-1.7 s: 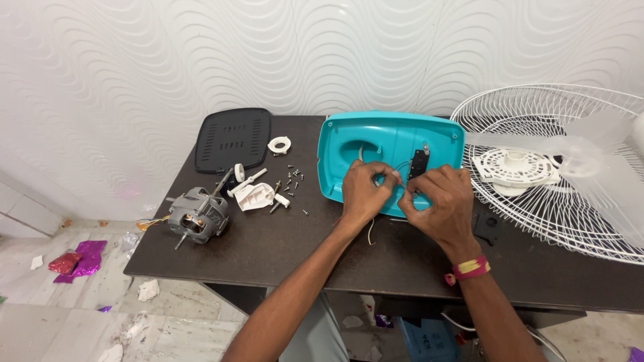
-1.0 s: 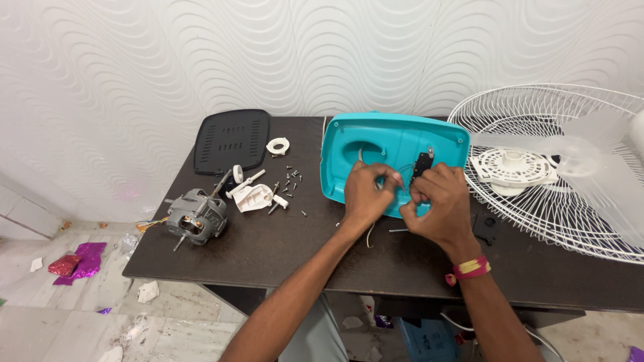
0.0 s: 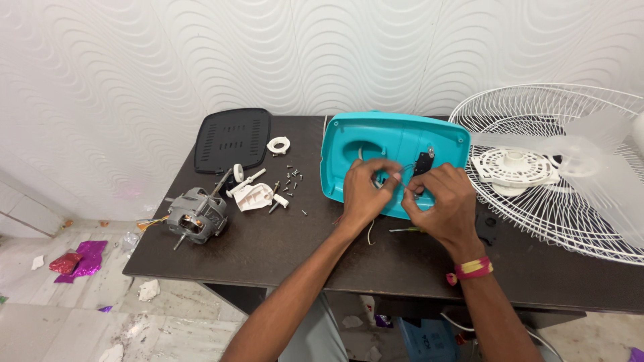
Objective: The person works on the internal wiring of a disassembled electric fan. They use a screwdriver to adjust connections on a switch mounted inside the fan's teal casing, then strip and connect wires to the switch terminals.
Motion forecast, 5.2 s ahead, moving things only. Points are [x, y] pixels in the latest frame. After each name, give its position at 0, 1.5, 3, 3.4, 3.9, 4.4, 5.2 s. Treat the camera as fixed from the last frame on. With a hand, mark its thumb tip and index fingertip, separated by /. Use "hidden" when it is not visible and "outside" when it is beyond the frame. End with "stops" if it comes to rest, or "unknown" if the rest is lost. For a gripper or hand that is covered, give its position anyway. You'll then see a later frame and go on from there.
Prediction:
thin gray switch wire: [404, 174] [408, 183] [398, 194] [396, 194] [396, 196] [395, 195] [407, 196]
left hand: [397, 176]/[398, 167] [405, 185]/[405, 182] [395, 199]/[394, 193] [394, 199]/[392, 194] [394, 199]/[394, 195] [394, 197]/[393, 192] [404, 201]/[401, 195]
right hand: [409, 189]/[416, 191] [410, 183]/[414, 180] [400, 201]/[404, 196] [397, 202]/[401, 195] [398, 202]/[401, 196] [401, 200]/[403, 190] [408, 201]/[413, 196]

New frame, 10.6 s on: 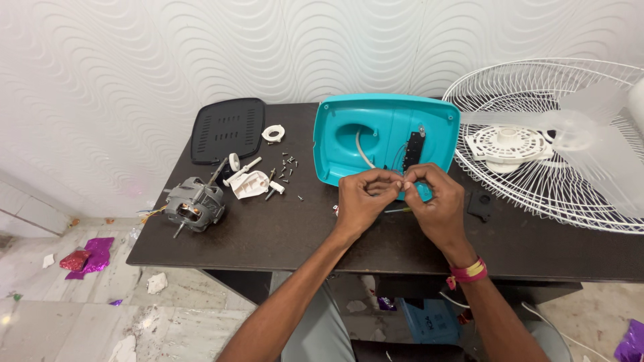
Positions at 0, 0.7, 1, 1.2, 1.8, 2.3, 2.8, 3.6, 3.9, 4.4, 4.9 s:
right hand: [406, 183]/[410, 180] [410, 179]/[414, 178] [407, 182]/[413, 177] [414, 180]/[419, 175] [405, 180]/[411, 175] [407, 176]/[409, 175] [407, 180]/[407, 180] [402, 183]/[402, 191] [404, 182]/[401, 189] [411, 177]/[405, 183] [411, 177]/[407, 185]

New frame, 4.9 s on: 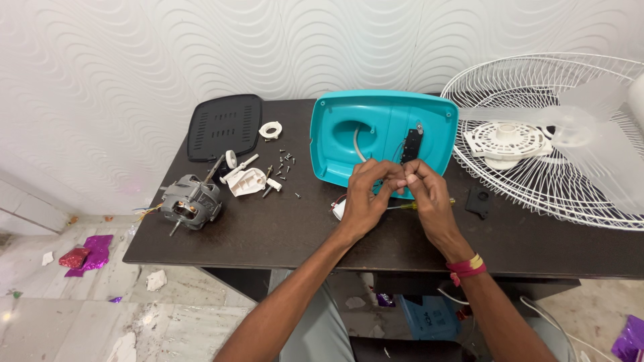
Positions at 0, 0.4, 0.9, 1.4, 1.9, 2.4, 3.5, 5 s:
thin gray switch wire: [406, 177] [405, 175] [400, 172] [402, 172] [396, 146] stops
left hand: [407, 181]/[405, 179] [407, 181]/[401, 175] [398, 174]/[393, 174] [401, 179]/[398, 173] [393, 147]/[391, 148] [395, 150]/[395, 147] stops
right hand: [407, 174]/[403, 183] [409, 170]/[406, 174] [403, 175]/[407, 166] [404, 173]/[410, 169] [425, 169]/[443, 158] [423, 171]/[445, 156] [420, 172]/[444, 154] [417, 172]/[443, 154]

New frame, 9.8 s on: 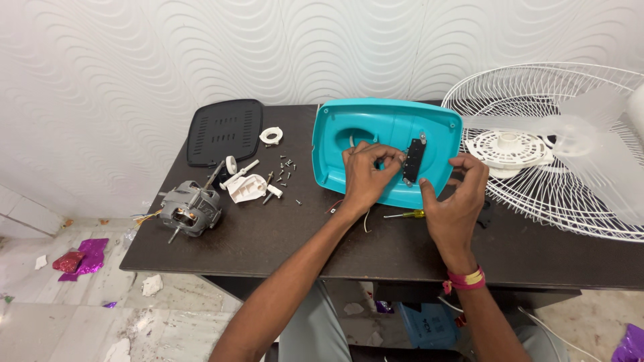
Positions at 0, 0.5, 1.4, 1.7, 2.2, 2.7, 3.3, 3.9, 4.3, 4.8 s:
white capacitor with wire leads: [335, 211] [335, 211] [335, 211] [335, 211] [335, 211] [335, 211] [343, 212] [351, 213] [354, 213] [367, 215]
left hand: [401, 162]/[402, 158] [402, 160]/[403, 160] [400, 163]/[401, 159] [400, 164]/[400, 163] [402, 162]/[401, 161] [397, 161]/[396, 163] [377, 173]/[376, 173] [354, 220]/[375, 209] [370, 224]/[373, 216] [380, 216]/[376, 212]
right hand: [420, 181]/[452, 159] [419, 181]/[451, 159] [420, 181]/[455, 158] [421, 180]/[460, 157] [422, 180]/[460, 149] [427, 181]/[460, 144] [442, 175]/[461, 140] [441, 173]/[452, 155] [386, 220]/[387, 207] [389, 215]/[394, 213]

